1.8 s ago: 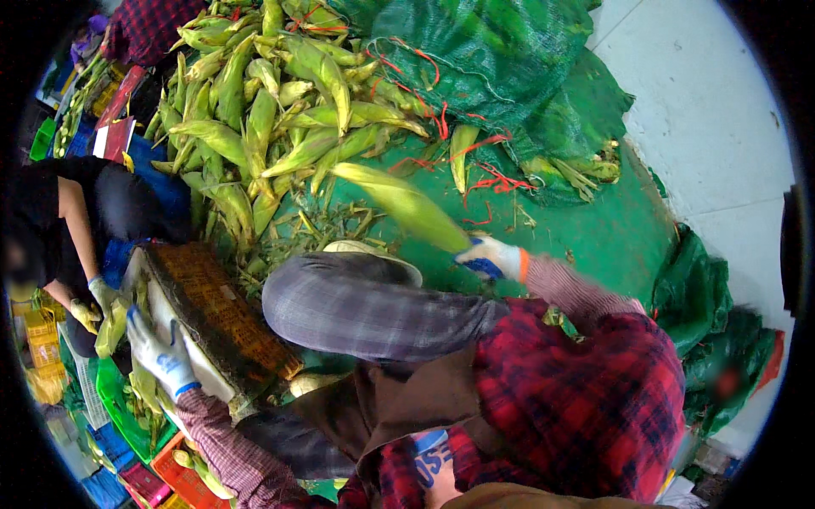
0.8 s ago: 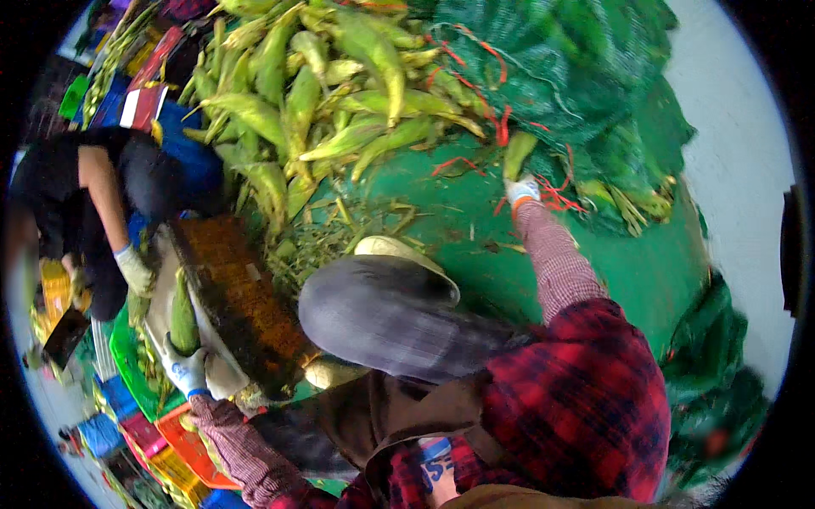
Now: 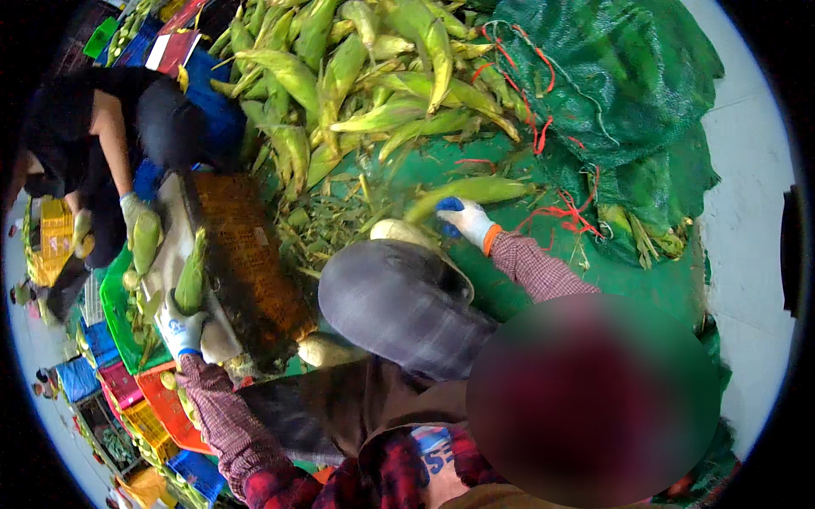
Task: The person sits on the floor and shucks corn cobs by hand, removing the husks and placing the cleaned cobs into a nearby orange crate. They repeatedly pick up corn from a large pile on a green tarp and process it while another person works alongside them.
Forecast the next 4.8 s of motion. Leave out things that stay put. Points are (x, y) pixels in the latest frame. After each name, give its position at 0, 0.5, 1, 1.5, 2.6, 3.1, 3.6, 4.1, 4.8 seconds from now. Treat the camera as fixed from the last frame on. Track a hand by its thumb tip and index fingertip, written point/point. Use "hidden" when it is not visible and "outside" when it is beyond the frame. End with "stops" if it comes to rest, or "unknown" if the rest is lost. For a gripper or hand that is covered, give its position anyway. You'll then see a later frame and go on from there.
green corn cob in husk: (191, 280) (169, 247) (148, 233) (148, 233) (148, 233) (148, 233) hidden hidden hidden
green corn cob in husk: (474, 192) (468, 182) (367, 179) (196, 270) (178, 285) (161, 284) stops
green corn cob in husk: hidden hidden hidden hidden (356, 62) outside (145, 227) (139, 285) (212, 291)
left hand: (200, 316)/(173, 291) (187, 274)/(156, 259) (231, 261)/(189, 231) (203, 285)/(173, 257) (182, 322)/(151, 306) (192, 270)/(156, 267) (125, 242)/(135, 202) (181, 308)/(138, 302) (225, 319)/(193, 313)
right hand: (438, 214)/(440, 210) (502, 225)/(515, 204) (458, 207)/(447, 186) (328, 169)/(324, 141) (373, 34)/(389, 19) outside/(444, 5) (259, 199)/(236, 157) (455, 53)/(458, 60) (406, 25)/(429, 5)

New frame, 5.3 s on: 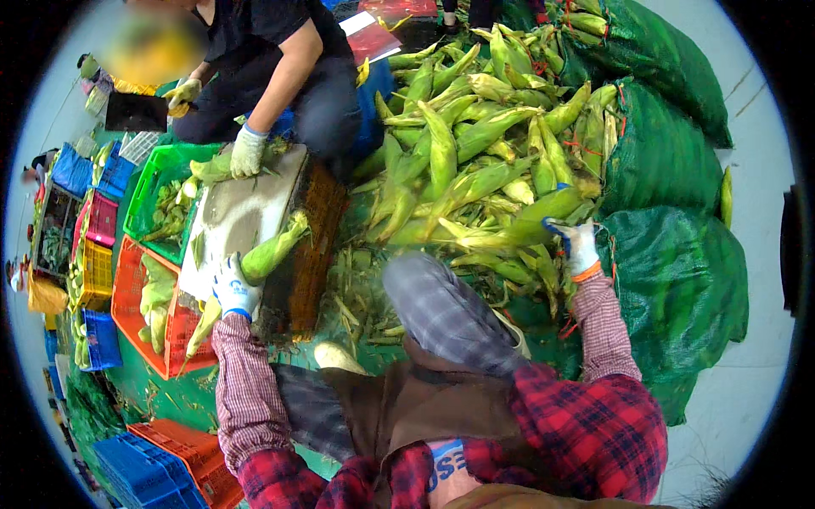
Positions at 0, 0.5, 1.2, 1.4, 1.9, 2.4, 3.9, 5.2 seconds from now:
green corn cob in husk: (265, 257) (255, 267) (225, 237) (211, 218) (211, 218) (211, 218) hidden hidden
green corn cob in husk: (535, 219) (481, 248) (463, 232) (392, 232) (340, 257) (264, 255) (212, 249) (212, 249)
green corn cob in husk: hidden hidden hidden hidden hidden hidden (286, 240) (243, 263)
left hand: (258, 281)/(234, 254) (253, 292)/(230, 259) (228, 250)/(202, 227) (317, 252)/(289, 204) (326, 288)/(313, 234) (252, 284)/(235, 251) (279, 273)/(256, 229) (253, 278)/(234, 251)
right hand: (546, 227)/(556, 203) (504, 245)/(519, 221) (544, 213)/(534, 209) (479, 212)/(469, 200) (373, 245)/(366, 233) (502, 229)/(527, 208) (380, 238)/(379, 223) (507, 281)/(513, 276)

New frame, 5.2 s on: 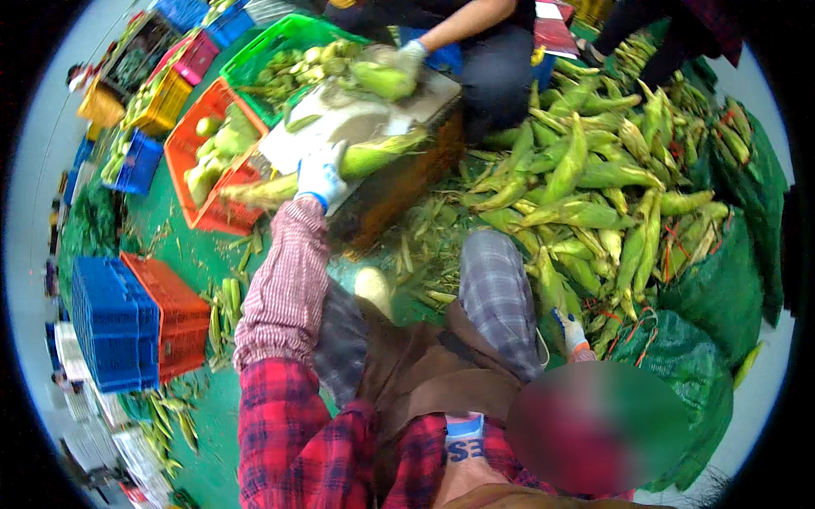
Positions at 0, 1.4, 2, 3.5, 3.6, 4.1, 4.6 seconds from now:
green corn cob in husk: (363, 158) (417, 57) (417, 57) hidden hidden hidden hidden
green corn cob in husk: (550, 282) (395, 164) (386, 164) (442, 89) stops
green corn cob in husk: hidden (575, 212) (537, 246) (428, 174) (400, 163) (359, 156) (369, 144)
green corn cob in husk: hidden hidden (565, 223) (565, 223) (565, 223) (545, 215) (551, 265)
left hand: (348, 177)/(345, 142) (345, 180)/(346, 146) (346, 176)/(349, 145) (383, 174)/(409, 136) (362, 170)/(375, 130) (334, 178)/(329, 140) (343, 160)/(340, 128)
right hand: (555, 312)/(560, 311) (597, 229)/(602, 202) (551, 273)/(575, 252) (519, 223)/(506, 222) (530, 230)/(539, 229) (539, 243)/(547, 249) (556, 326)/(549, 324)

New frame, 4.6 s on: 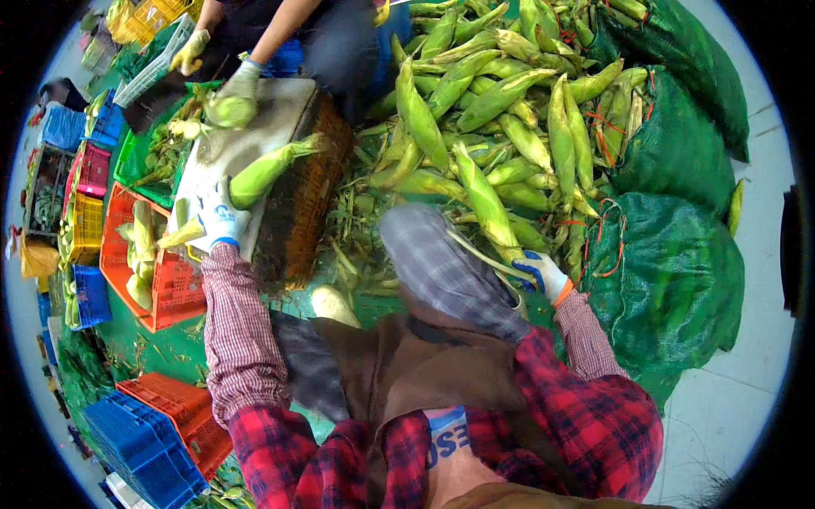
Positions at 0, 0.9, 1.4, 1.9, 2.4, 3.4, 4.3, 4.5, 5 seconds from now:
green corn cob in husk: (257, 177) (234, 108) (234, 108) (234, 108) (234, 108) hidden hidden hidden hidden
green corn cob in husk: (486, 204) (256, 158) (272, 177) (264, 192) (250, 189) (261, 93) stops
green corn cob in husk: (420, 117) (420, 117) (450, 105) (429, 131) (450, 171) (270, 192) (271, 190) (267, 189) (243, 168)
pale green corn cob in husk: hidden hidden hidden hidden hidden (515, 172) (509, 167) (491, 159) (482, 161)
left hand: (242, 203)/(226, 176) (276, 164)/(262, 152) (264, 191)/(260, 163) (254, 207)/(251, 178) (243, 197)/(239, 169) (249, 225)/(234, 185) (253, 217)/(236, 182) (253, 215)/(233, 182) (222, 181)/(199, 154)
right hand: (518, 262)/(511, 261) (403, 188)/(407, 174) (457, 155)/(472, 142) (452, 166)/(449, 168) (503, 213)/(495, 216) (532, 151)/(551, 143) (515, 157)/(517, 139) (488, 154)/(505, 128) (531, 132)/(512, 131)

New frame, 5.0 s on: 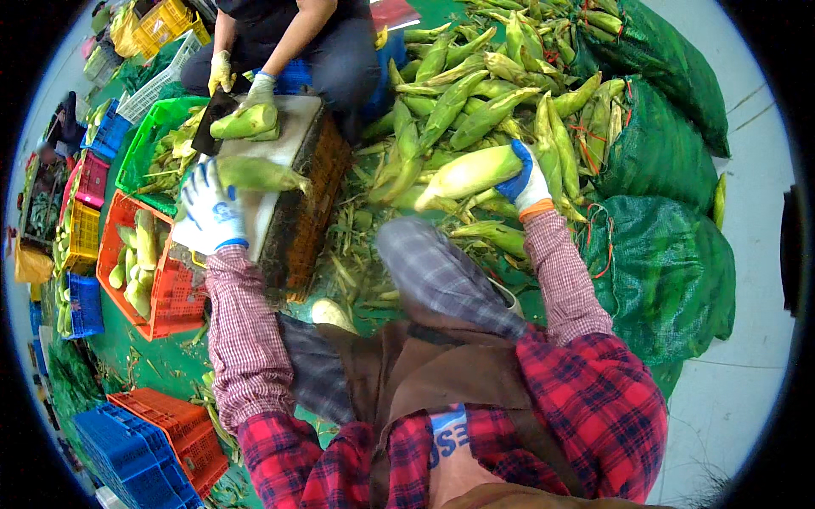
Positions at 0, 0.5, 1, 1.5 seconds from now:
green corn cob in husk: (252, 174) (263, 107) stops
pale green corn cob in husk: (474, 172) (387, 194) (344, 173) (369, 178)
left hand: (231, 187)/(211, 159) (378, 230)/(361, 171) (344, 212)/(317, 174) (359, 216)/(336, 169)
right hand: (517, 142)/(500, 143) (426, 162)/(393, 177) (433, 181)/(419, 181) (375, 182)/(372, 171)

